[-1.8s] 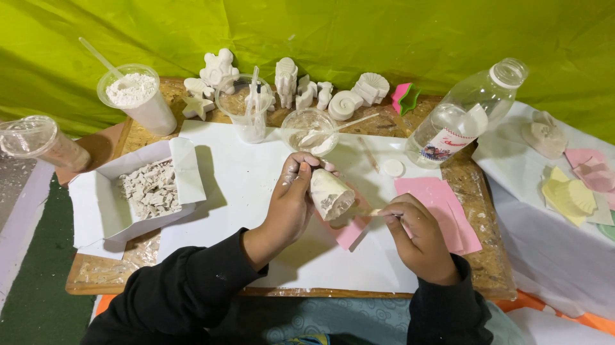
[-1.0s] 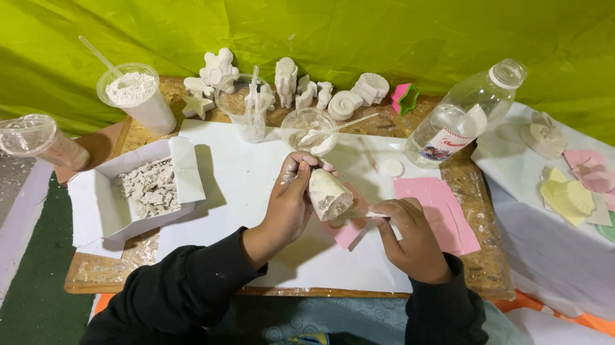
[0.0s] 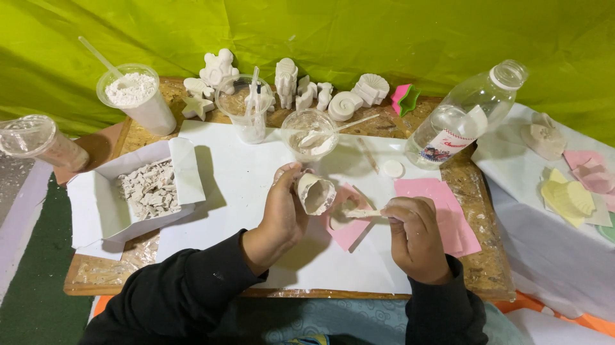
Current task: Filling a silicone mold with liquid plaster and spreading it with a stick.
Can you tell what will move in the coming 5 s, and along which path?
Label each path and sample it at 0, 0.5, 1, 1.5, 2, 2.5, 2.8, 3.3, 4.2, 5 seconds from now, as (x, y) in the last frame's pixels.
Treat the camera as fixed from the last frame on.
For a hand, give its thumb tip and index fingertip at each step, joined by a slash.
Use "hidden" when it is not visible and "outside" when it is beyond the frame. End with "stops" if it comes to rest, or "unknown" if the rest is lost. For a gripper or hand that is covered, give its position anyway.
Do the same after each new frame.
small plaster-coated cup: (314, 193) (337, 196) (343, 203) (335, 193) (340, 198) (336, 195) (341, 201) (340, 199) (334, 193) (327, 191)
plaster-coated wooden stick: (370, 213) (377, 213) (380, 213) (383, 214) (382, 211) (378, 212) (381, 213) (387, 213) (384, 214) (376, 206)
left hand: (299, 172)/(298, 167) (324, 184)/(318, 169) (331, 190)/(336, 180) (318, 178)/(323, 171) (321, 179)/(327, 175) (318, 177)/(324, 173) (323, 184)/(329, 179) (325, 186)/(332, 180) (314, 173)/(320, 168) (303, 168)/(314, 169)
right hand: (394, 213)/(383, 212) (393, 213)/(383, 213) (402, 213)/(393, 212) (408, 213)/(401, 211) (406, 216)/(403, 213) (394, 214)/(393, 210) (396, 213)/(394, 211) (413, 210)/(409, 213) (420, 207)/(409, 212) (399, 208)/(389, 209)

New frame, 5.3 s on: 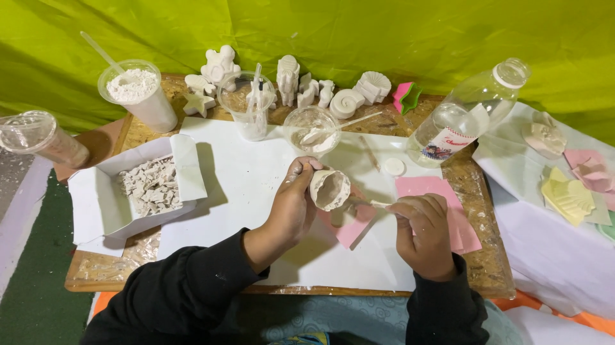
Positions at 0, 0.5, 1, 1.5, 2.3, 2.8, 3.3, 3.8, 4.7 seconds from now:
small plaster-coated cup: (330, 189) (334, 184) (350, 202) (325, 193) (294, 181) stops
plaster-coated wooden stick: (377, 203) (405, 200) (378, 206) (334, 184) (305, 182) stops
pink square silicone mold: (347, 218) (347, 218) (347, 218) (347, 218) (347, 218) (347, 218) (355, 215) (357, 210) (359, 210)
left hand: (304, 166)/(316, 168) (304, 168)/(319, 168) (331, 184)/(337, 180) (323, 213)/(330, 186) (280, 198)/(287, 170) (266, 209)/(255, 202) (312, 222)/(310, 221) (321, 216)/(322, 231) (331, 220)/(327, 240)
right hand: (399, 206)/(388, 207) (442, 217)/(436, 218) (393, 207)/(394, 208) (342, 180)/(343, 175) (325, 188)/(313, 174) (394, 181)/(384, 174) (378, 209)/(369, 194) (376, 198)/(364, 183) (375, 197)/(370, 173)

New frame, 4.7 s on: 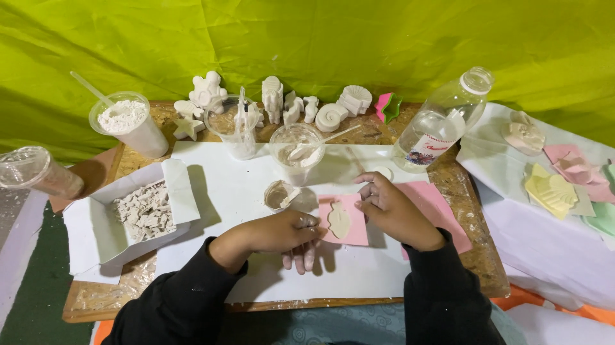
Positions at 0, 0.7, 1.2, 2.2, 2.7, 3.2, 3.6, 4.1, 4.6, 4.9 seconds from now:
right hand: (363, 205)/(356, 182) (362, 209)/(354, 186) (364, 208)/(356, 184) (362, 210)/(355, 191) (363, 210)/(357, 190) (362, 210)/(355, 190) (361, 207)/(356, 188) (361, 208)/(358, 187) (426, 205)/(442, 191) (415, 237)/(458, 231)

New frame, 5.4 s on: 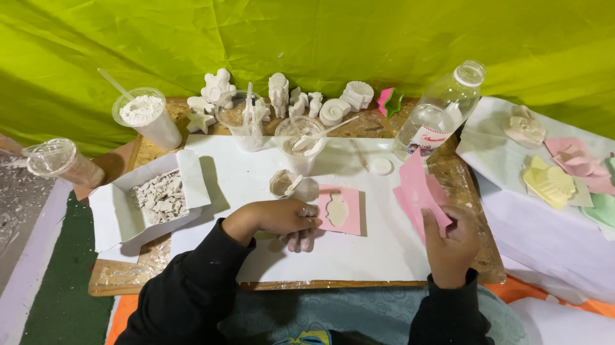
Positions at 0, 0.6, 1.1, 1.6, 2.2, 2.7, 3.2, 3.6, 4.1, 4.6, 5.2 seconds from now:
pink paper strip: (422, 192) (409, 205) (409, 202) (410, 197) (371, 249) (404, 208) (406, 204) (391, 213) (380, 237) (391, 213) (391, 215)
left hand: (319, 222)/(310, 234) (318, 254)/(297, 263) (200, 125)/(206, 137) (193, 122)/(200, 136) (201, 122)/(209, 134) (204, 122)/(211, 133) (203, 121)/(210, 133) (204, 121)/(210, 133) (208, 124)/(211, 133) (278, 156)/(269, 143) (274, 213)/(279, 170)
right hand: (429, 210)/(440, 211) (421, 216)/(431, 216) (428, 217)/(435, 213) (434, 217)/(446, 215) (397, 250)/(404, 243) (430, 221)/(436, 223) (427, 224)/(433, 231) (412, 241)/(426, 237) (414, 241)/(416, 239) (420, 226)/(425, 239) (422, 230)/(429, 230)

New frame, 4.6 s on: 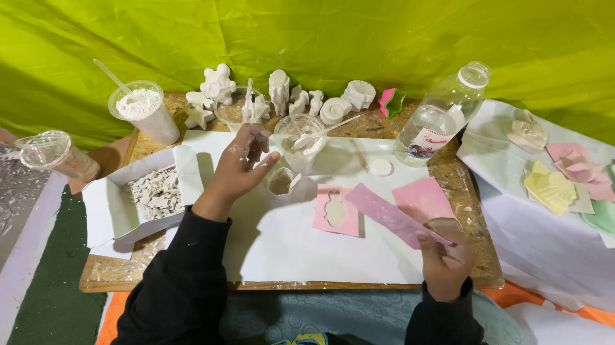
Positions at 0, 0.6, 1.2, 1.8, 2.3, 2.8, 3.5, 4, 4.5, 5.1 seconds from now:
small plaster-coated cup: (282, 183) (282, 183) (292, 195) stops
plaster-coated wooden stick: (293, 182) (293, 182) (302, 199) stops
pink paper strip: (392, 216) (391, 218) (375, 246) (379, 233) (393, 224) (361, 228) (362, 234) (368, 250) (389, 213) (359, 255)
left hand: (277, 154)/(268, 140) (271, 212)/(278, 168) (285, 216)/(301, 186) (310, 179)/(290, 127) (309, 173)/(301, 142) (306, 173)/(302, 146) stops
right hand: (420, 229)/(424, 243) (421, 233)/(429, 233) (409, 246)/(418, 245) (405, 248)/(418, 246) (410, 230)/(421, 231) (393, 262)/(402, 261) (393, 263)/(402, 260) (396, 253)/(403, 247) (413, 234)/(423, 236) (391, 262)/(396, 259)

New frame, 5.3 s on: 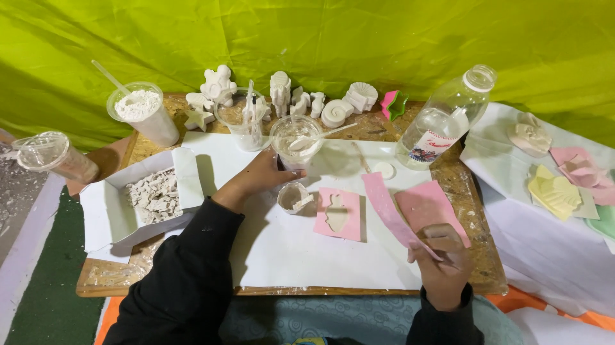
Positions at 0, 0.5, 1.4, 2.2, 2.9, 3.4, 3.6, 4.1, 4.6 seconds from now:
pink paper strip: (393, 218) (359, 243) (380, 233) (385, 216) (378, 225) (371, 226) (384, 240) (396, 217) (367, 234)
right hand: (412, 241)/(426, 242) (391, 268)/(401, 268) (406, 246)/(417, 244) (410, 238)/(422, 237) (406, 243)/(419, 239) (398, 258)/(409, 259) (411, 245)/(421, 250) (415, 240)/(431, 241) (398, 263)/(412, 264)

